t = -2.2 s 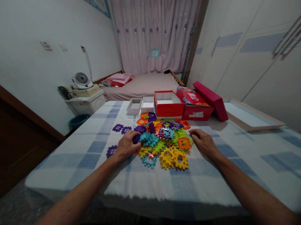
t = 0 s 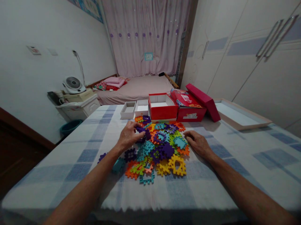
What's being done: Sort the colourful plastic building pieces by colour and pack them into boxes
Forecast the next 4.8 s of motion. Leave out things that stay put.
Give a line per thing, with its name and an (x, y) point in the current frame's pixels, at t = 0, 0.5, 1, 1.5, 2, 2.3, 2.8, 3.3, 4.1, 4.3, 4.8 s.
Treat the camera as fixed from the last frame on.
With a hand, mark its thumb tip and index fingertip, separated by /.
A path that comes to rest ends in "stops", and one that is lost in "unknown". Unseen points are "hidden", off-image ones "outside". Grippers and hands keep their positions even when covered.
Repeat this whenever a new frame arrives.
solid teal square piece: (119, 166) (119, 166) (119, 166) (119, 166) (119, 169) (120, 169) (122, 170) (123, 172) (122, 163) (130, 151) hidden
left hand: (144, 132)/(141, 128) (146, 117)/(146, 115) (144, 124)/(142, 121) (149, 125)/(149, 117) (128, 188)/(126, 152) (144, 172)/(139, 146) (129, 162)/(121, 147) (151, 152)/(151, 140) (127, 163)/(126, 149) (130, 156)/(129, 144) (160, 141)/(159, 131)
right hand: (188, 137)/(183, 135) (188, 137)/(184, 135) (188, 137)/(183, 136) (187, 137)/(183, 135) (187, 137)/(183, 135) (187, 136)/(184, 135) (190, 142)/(186, 142) (190, 142)/(186, 141) (142, 163)/(139, 143) (137, 157)/(135, 143) (167, 133)/(160, 126)

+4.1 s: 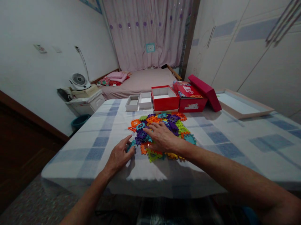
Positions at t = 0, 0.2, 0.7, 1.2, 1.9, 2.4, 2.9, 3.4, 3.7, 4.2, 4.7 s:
pile of colourful plastic building pieces: (160, 134) (161, 133) (163, 136) (163, 136) (164, 136) (166, 138) stops
solid teal square piece: (130, 146) (136, 137) hidden hidden hidden hidden hidden hidden hidden hidden hidden
left hand: (134, 146)/(133, 136) (137, 141)/(134, 132) (162, 128)/(162, 120) (143, 120)/(139, 119) (155, 119)/(156, 119) (143, 119)/(144, 119) stops
right hand: (147, 147)/(143, 130) (142, 143)/(140, 131) (169, 122)/(162, 116) (162, 133)/(159, 125) (169, 130)/(166, 124) (193, 118)/(195, 112) (185, 123)/(189, 112) (190, 119)/(189, 114) (184, 124)/(187, 113) (197, 114)/(194, 113) (193, 119)/(192, 116)

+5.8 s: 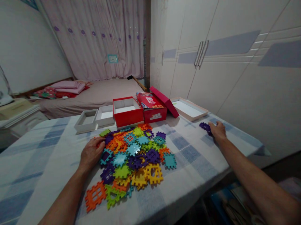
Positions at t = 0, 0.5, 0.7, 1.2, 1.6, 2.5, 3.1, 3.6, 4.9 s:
purple square piece: (161, 136) (161, 136) (161, 136) (161, 133) (163, 131) (193, 126) stops
purple gear-edged piece: (152, 156) (152, 156) (152, 156) (152, 156) (152, 156) (152, 156) (152, 156) (153, 166) hidden
right hand: (209, 122)/(215, 122) (208, 119)/(208, 117) (188, 121)/(186, 118) (162, 135)/(158, 131) (168, 129)/(163, 127) (149, 136)/(146, 132) (158, 128)/(155, 127) (158, 166)/(153, 166) (142, 163)/(141, 159)

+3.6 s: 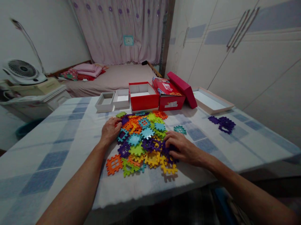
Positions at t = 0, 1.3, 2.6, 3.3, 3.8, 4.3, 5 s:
purple gear-edged piece: (148, 144) (148, 144) (148, 144) (146, 148) (206, 121) (210, 127) hidden
right hand: (171, 152)/(166, 151) (157, 146)/(156, 142) (169, 143)/(162, 139) (149, 150)/(149, 148) (207, 121)/(206, 114) (169, 127)/(164, 121) (127, 153)/(121, 149)

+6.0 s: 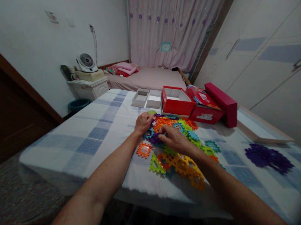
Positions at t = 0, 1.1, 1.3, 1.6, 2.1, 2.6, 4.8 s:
purple window piece: (156, 137) (155, 122) (156, 123) (150, 122) (148, 121) (150, 126) hidden
left hand: (152, 114)/(151, 123) (144, 108)/(150, 118) (144, 107)/(151, 118) (137, 106)/(146, 115) (135, 106)/(146, 115) (136, 105)/(147, 115) (155, 116)/(156, 122)
right hand: (159, 135)/(160, 136) (157, 123)/(159, 125) (157, 122)/(160, 125) (149, 122)/(151, 123) (150, 123)/(150, 122) (149, 127)/(151, 127) (170, 120)/(168, 117)

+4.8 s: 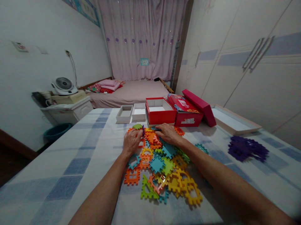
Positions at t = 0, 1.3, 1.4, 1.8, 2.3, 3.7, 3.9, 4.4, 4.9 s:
purple frame piece: (143, 131) (140, 130) (140, 131) (142, 126) (227, 133) (225, 138) stops
teal frame piece: (201, 149) (201, 149) (201, 149) (201, 149) (201, 149) (201, 149) (201, 149) (194, 145) (195, 146)
teal window piece: hidden hidden hidden hidden (142, 140) (146, 134) stops
left hand: (141, 131)/(143, 136) (140, 133)/(141, 132) (139, 134)/(141, 132) (136, 132)/(139, 129) (135, 134)/(138, 132) (149, 135)/(148, 138) (150, 136)/(150, 137) (151, 135)/(149, 141) (150, 135)/(147, 141)
right hand: (156, 132)/(154, 129) (145, 129)/(141, 126) (143, 129)/(138, 126) (144, 126)/(138, 122) (227, 132)/(222, 128) (163, 158)/(155, 152) (170, 158)/(162, 155) (197, 143)/(192, 141) (193, 146)/(190, 138)

